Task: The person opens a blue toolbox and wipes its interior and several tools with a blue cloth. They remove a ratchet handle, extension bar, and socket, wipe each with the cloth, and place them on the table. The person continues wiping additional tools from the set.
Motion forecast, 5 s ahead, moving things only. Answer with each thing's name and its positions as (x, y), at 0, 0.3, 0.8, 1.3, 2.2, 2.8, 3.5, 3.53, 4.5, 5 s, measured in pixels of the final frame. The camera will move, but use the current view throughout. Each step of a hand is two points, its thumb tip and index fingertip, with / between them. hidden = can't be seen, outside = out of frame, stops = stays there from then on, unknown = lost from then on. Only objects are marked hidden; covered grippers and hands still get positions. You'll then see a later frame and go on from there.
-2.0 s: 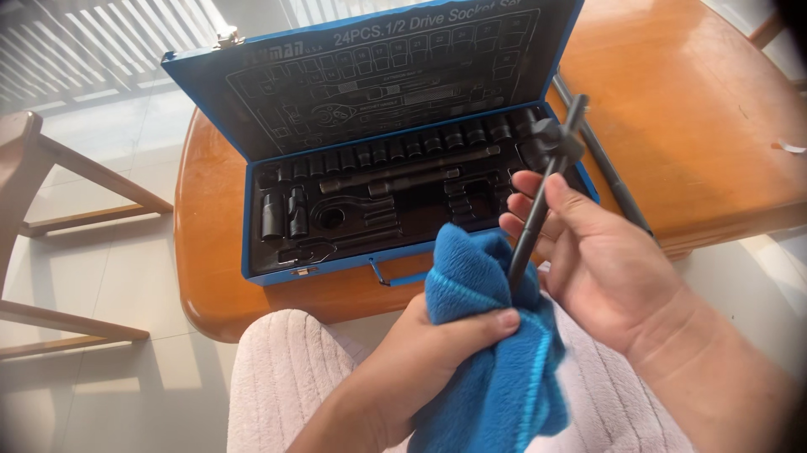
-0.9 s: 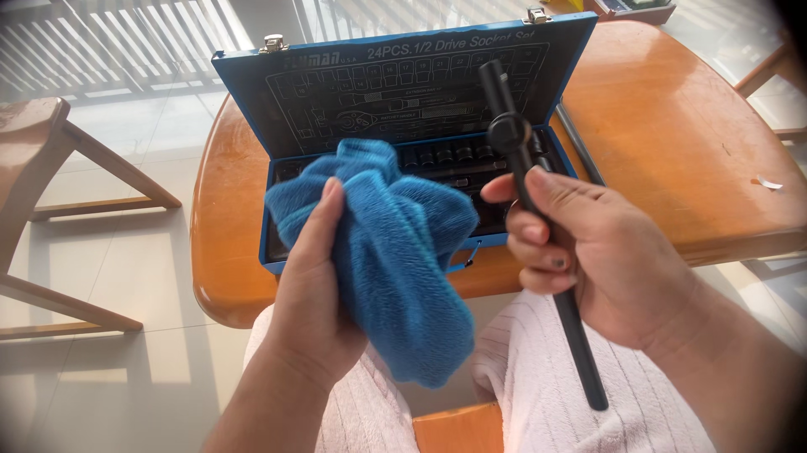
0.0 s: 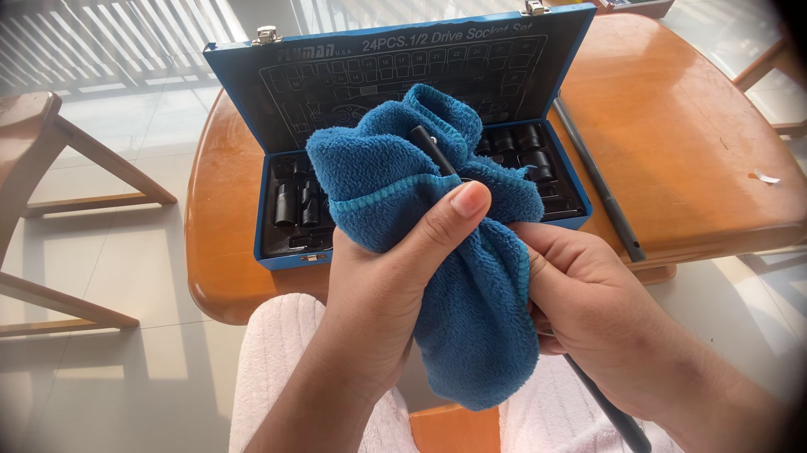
blue microfiber cloth: (441, 245) (445, 253) (461, 280) (454, 288) (436, 296) (402, 296) (410, 250) (410, 251) (405, 292) (448, 304)
black sliding T-handle bar: (530, 289) (547, 279) (619, 266) (647, 188) (623, 182) (643, 182) stops
short black extension bar: (425, 178) (425, 178) (425, 178) (425, 178) (425, 178) (429, 175) hidden hidden (451, 428) (463, 220)
left hand: (472, 194)/(460, 198) (458, 204)/(455, 215) (467, 225)/(458, 235) (457, 240)/(445, 253) (432, 248)/(429, 268) (383, 242)/(393, 259) (411, 200)/(400, 203) (408, 197)/(400, 204) (427, 204)/(425, 232) (377, 233)/(441, 242)
right hand: (509, 241)/(469, 259) (516, 228)/(505, 270) (588, 222)/(570, 229) (631, 169)/(635, 167) (603, 145)/(609, 135) (443, 184)/(442, 171) (421, 270)/(411, 266) (427, 278)/(416, 276) (434, 353)/(425, 349) (493, 292)/(463, 288)

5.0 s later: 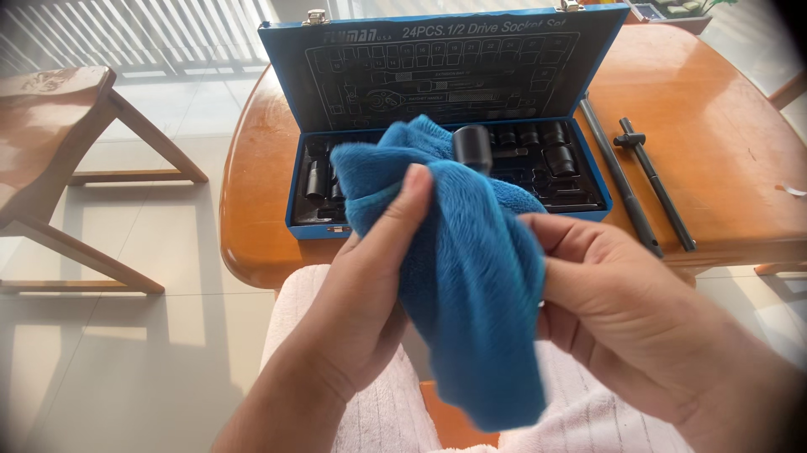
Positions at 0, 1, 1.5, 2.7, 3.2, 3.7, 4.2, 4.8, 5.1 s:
blue microfiber cloth: (460, 252) (456, 221) (474, 233) (438, 291) (442, 324) (488, 386) outside outside outside
short black extension bar: (479, 170) (447, 100) hidden (501, 378) (519, 406) (546, 450) outside outside hidden
left hand: (403, 178)/(456, 202) (412, 130)/(470, 160) (458, 149)/(499, 180) (434, 208)/(467, 231) (379, 222)/(446, 244) (427, 302)/(486, 291) (523, 428)/(531, 353) (533, 445)/(517, 364) (501, 440)/(549, 403)
right hand: (502, 243)/(474, 246) (521, 253)/(471, 239) (495, 301)/(476, 255) (492, 337)/(485, 306) (491, 369)/(456, 336) outside/(471, 399) outside/(528, 396) (598, 320)/(546, 271) (652, 337)/(541, 267)

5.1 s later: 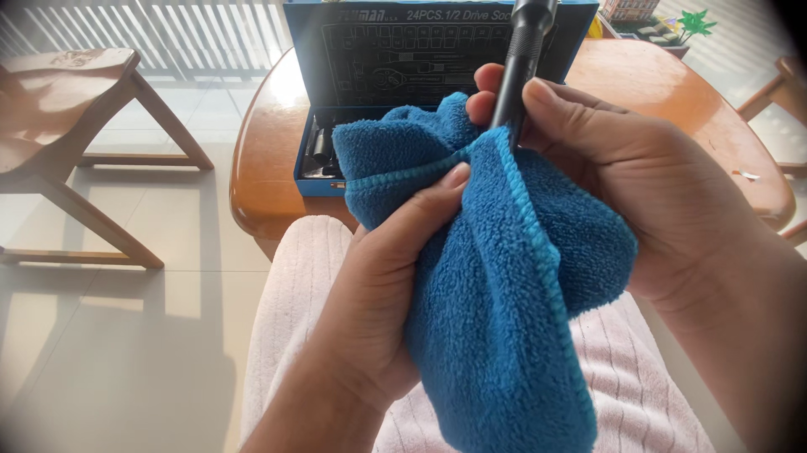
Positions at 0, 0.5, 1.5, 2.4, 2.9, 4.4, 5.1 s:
blue microfiber cloth: (492, 264) (490, 264) (503, 290) (493, 239) (466, 204) (445, 157) (467, 206)
short black extension bar: (513, 94) (514, 98) (504, 116) hidden hidden hidden (639, 66)
left hand: (456, 172)/(494, 188) (519, 201)/(497, 179) (471, 199)/(503, 218) (458, 138)/(463, 161) (415, 73)/(453, 121) (362, 47)/(438, 81) (309, 35)/(475, 74)
right hand: (539, 84)/(487, 86) (521, 117)/(495, 110) (510, 142)/(482, 131) (479, 232)/(476, 212) (479, 278)/(460, 300) (525, 224)/(503, 269) (663, 81)/(580, 105)

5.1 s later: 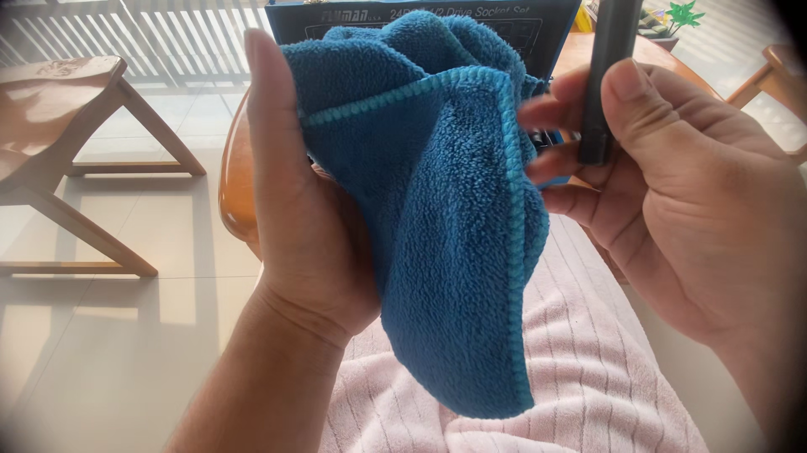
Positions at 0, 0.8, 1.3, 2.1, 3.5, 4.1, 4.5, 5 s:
blue microfiber cloth: (441, 201) (459, 169) (429, 192) (439, 224) (432, 223) (432, 232) (409, 213) (416, 213)
short black extension bar: (612, 57) (500, 110) (477, 132) (477, 199) (455, 233) (460, 225) (443, 200) (448, 182)
left hand: (265, 31)/(448, 68) (414, 52)/(415, 39) (393, 23)/(412, 45) (406, 84)/(422, 94) (409, 64)/(451, 106) (427, 60)/(439, 116) (366, 37)/(440, 105) (379, 61)/(429, 124)
right hand: (636, 71)/(556, 97) (515, 168)/(493, 157) (524, 172)/(474, 190) (481, 235)/(488, 229) (463, 246)/(444, 262) (459, 251)/(450, 262) (476, 210)/(426, 254) (482, 208)/(439, 243)

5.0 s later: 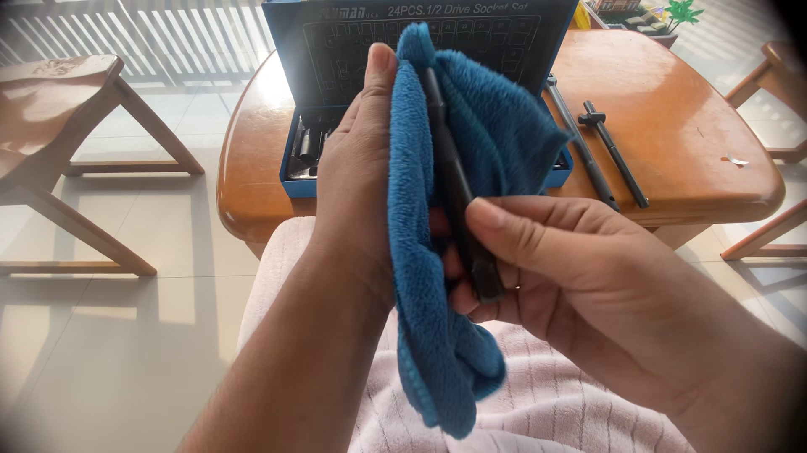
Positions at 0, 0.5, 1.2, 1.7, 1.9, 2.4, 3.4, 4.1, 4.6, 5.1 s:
blue microfiber cloth: (422, 214) (460, 242) (445, 248) (485, 219) (469, 226) (511, 286) (492, 244) (490, 256) (471, 218) (482, 254)
short black extension bar: (455, 182) (471, 148) (422, 96) (447, 62) (426, 78) (511, 126) (595, 51) (579, 76) (596, 75) (565, 97)
left hand: (387, 63)/(436, 125) (432, 81)/(492, 141) (401, 88)/(460, 143) (457, 89)/(480, 96) (447, 100)/(463, 105) (483, 156)/(507, 175) (432, 100)/(474, 125) (474, 118)/(485, 149) (383, 110)/(427, 124) (452, 119)/(473, 152)
right hand: (490, 209)/(446, 244) (494, 170)/(463, 198) (466, 235)/(441, 243) (511, 172)/(485, 184) (544, 118)/(533, 140) (539, 57)/(516, 79) (642, 33)/(618, 35) (608, 57)/(589, 48) (608, 54)/(600, 57) (581, 81)/(581, 85)

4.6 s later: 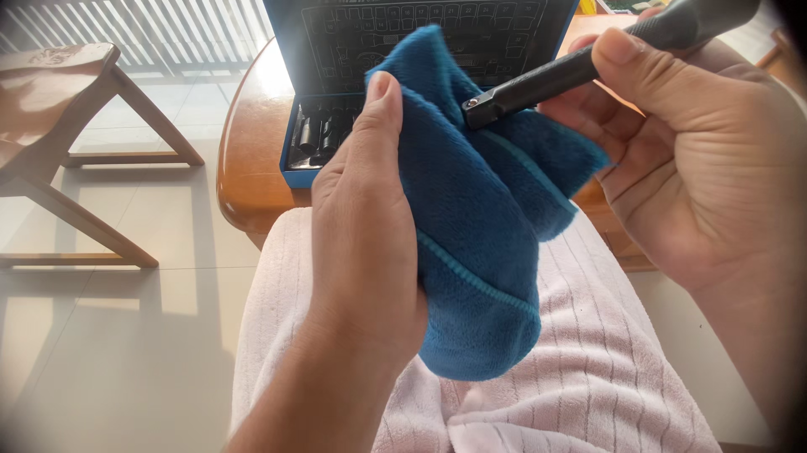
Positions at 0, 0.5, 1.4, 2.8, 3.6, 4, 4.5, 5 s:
blue microfiber cloth: (473, 208) (484, 245) (467, 239) (426, 251) (465, 291) (492, 299) (460, 308) (460, 279)
short black extension bar: (605, 57) (572, 80) (562, 85) (527, 135) (533, 131) (517, 139) (516, 140) (489, 213)
left hand: (381, 96)/(427, 111) (454, 105)/(475, 140) (435, 89)/(471, 132) (384, 96)/(415, 141) (503, 158)/(511, 212) (487, 184)/(504, 212) (445, 180)/(465, 215) (492, 167)/(458, 122)
right hand: (618, 33)/(609, 38) (590, 63)/(589, 67) (580, 76)/(567, 79) (599, 58)/(562, 80) (584, 71)/(552, 84) (558, 76)/(533, 98) (516, 155)/(486, 167) (478, 230)/(455, 246)

